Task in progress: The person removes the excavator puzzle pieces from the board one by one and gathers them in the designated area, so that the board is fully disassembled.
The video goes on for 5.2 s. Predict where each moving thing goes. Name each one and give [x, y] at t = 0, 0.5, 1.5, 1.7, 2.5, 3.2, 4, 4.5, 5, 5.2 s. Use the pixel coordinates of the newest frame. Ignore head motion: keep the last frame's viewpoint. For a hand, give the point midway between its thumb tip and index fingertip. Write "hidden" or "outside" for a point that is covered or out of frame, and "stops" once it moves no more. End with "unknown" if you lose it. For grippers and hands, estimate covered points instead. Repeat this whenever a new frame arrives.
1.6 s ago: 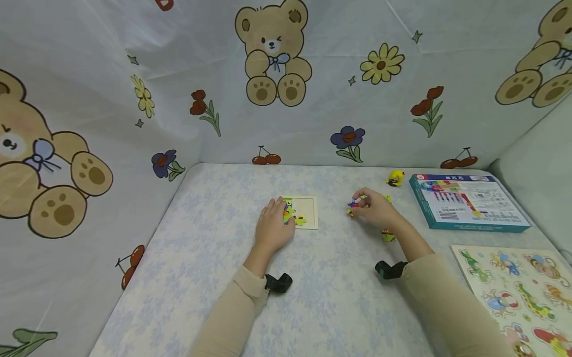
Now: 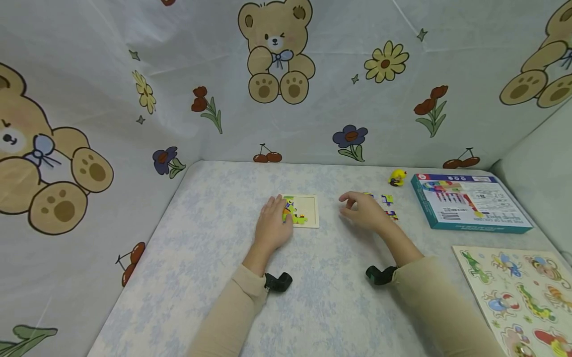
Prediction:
green puzzle piece with red tab: [301, 219] [301, 219] [301, 220] [301, 219] [329, 222] [366, 232] stops
right hand: [344, 207] [308, 216] [305, 220] [305, 220] [336, 221] [374, 231] [334, 213] [298, 204] stops

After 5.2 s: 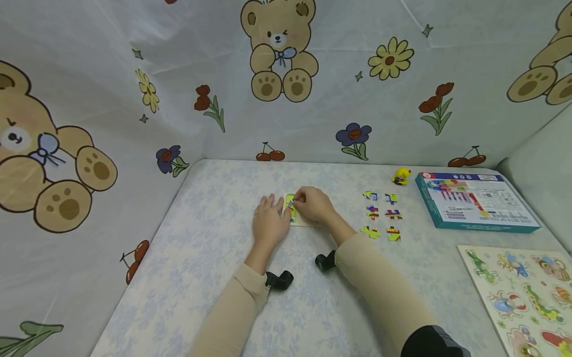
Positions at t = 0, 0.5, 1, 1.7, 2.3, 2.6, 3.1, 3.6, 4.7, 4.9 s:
green corner puzzle piece with blue patch: [291, 198] [292, 198] [293, 196] [345, 187] [349, 189] stops
green and orange puzzle piece: [292, 208] [292, 208] [292, 208] [292, 208] [292, 208] [292, 208] [292, 208] [290, 208] [334, 203] [346, 205]
right hand: [297, 203] [296, 197] [295, 196] [349, 186] [354, 189] [353, 191] [314, 198] [296, 207] [341, 203] [352, 205]

